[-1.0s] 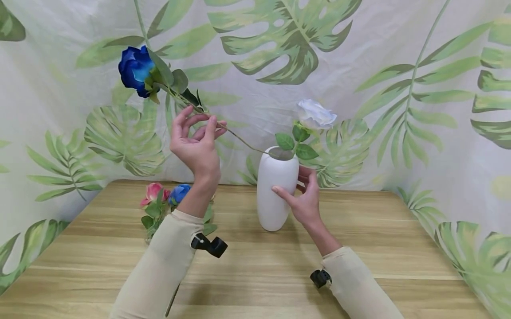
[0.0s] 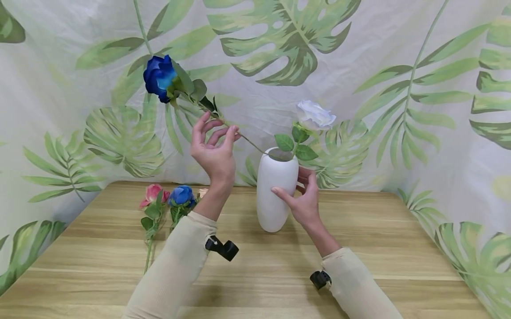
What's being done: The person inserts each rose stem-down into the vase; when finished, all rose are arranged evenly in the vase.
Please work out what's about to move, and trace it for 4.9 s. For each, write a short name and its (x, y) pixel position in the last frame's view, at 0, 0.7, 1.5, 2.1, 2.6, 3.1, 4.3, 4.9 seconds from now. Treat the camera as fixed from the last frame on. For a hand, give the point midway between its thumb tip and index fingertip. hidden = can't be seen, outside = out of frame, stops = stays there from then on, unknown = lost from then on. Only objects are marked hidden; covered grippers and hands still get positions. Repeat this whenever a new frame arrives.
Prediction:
dark blue rose with teal-tinted petals: (200, 104) (224, 106) (242, 107) (253, 110) (260, 114) (266, 118) (274, 140) (274, 139)
left hand: (216, 119) (235, 125) (248, 131) (255, 138) (257, 139) (261, 142) (258, 149) (235, 152)

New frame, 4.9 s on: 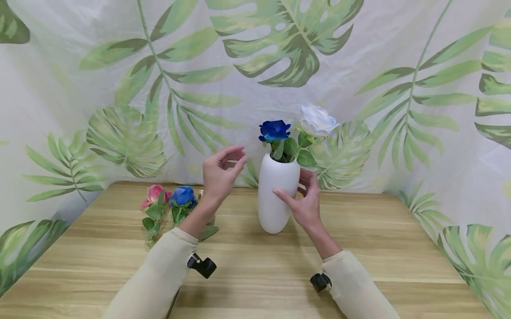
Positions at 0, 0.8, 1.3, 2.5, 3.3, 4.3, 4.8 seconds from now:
peach rose: (205, 227) (205, 227) (205, 227) (199, 229) (201, 224) (205, 209) (208, 191)
left hand: (237, 153) (210, 181) (196, 213) (186, 241) (188, 239) (183, 232) (191, 222)

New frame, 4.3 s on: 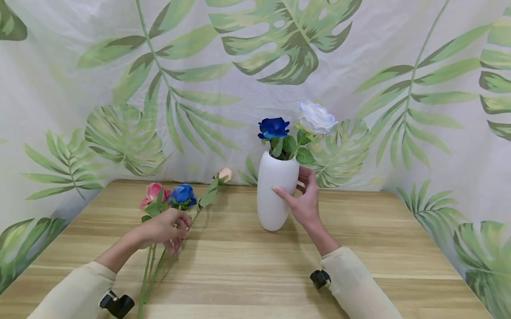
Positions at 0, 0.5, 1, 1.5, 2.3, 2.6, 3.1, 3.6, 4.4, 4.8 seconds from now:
peach rose: (203, 206) (206, 188) (213, 174) (216, 150) (223, 127) (228, 120) (246, 91) (263, 70) (279, 61) (289, 68)
left hand: (183, 230) (190, 220) (198, 214) (210, 197) (226, 171) (230, 166) (238, 157) (253, 139) (270, 129) (273, 134)

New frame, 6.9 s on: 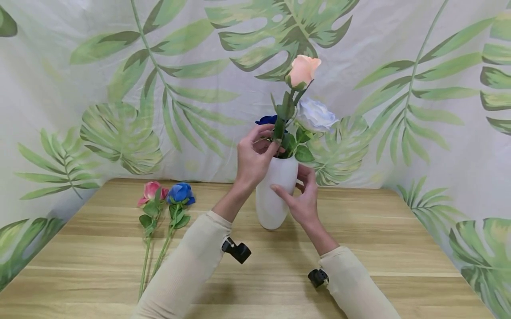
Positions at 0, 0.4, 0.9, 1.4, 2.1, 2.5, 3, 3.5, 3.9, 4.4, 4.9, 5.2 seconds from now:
peach rose: (290, 105) (288, 110) (286, 116) (283, 124) (282, 126) (281, 134) (281, 138) stops
left hand: (269, 134) (265, 140) (267, 134) (267, 138) (269, 146) (271, 143) (268, 149) (247, 152) (222, 170) (187, 208) (160, 245) (161, 253)

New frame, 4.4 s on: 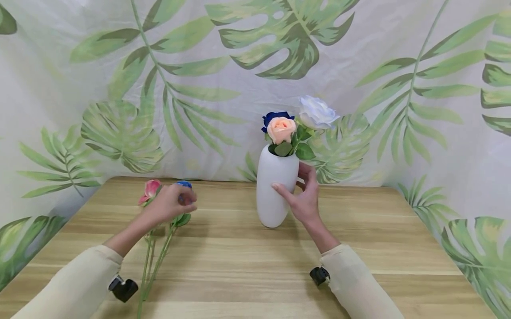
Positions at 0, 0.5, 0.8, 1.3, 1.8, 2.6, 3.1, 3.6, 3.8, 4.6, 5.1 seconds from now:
bright blue rose with light green stem: (174, 226) (174, 226) (174, 226) (180, 223) (183, 202) (195, 177) (198, 150) (186, 124) (191, 121) (227, 96) (241, 88)
left hand: (188, 206) (161, 243) (162, 251) (165, 246) (170, 225) (180, 208) (186, 195) (198, 173) (205, 169) (223, 157) (233, 154)

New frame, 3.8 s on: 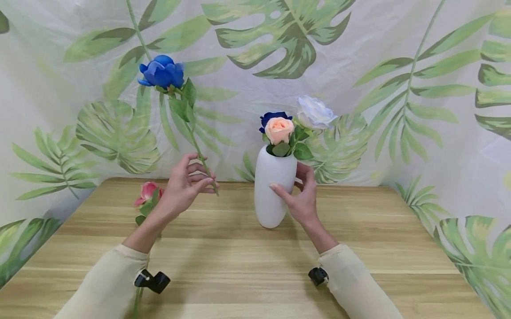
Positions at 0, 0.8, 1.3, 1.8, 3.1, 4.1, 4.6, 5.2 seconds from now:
bright blue rose with light green stem: (188, 121) (224, 96) (239, 88) (243, 78) (261, 62) (263, 65) (259, 91) (263, 97)
left hand: (202, 170) (220, 158) (230, 154) (238, 141) (257, 128) (257, 130) (259, 129) (261, 133)

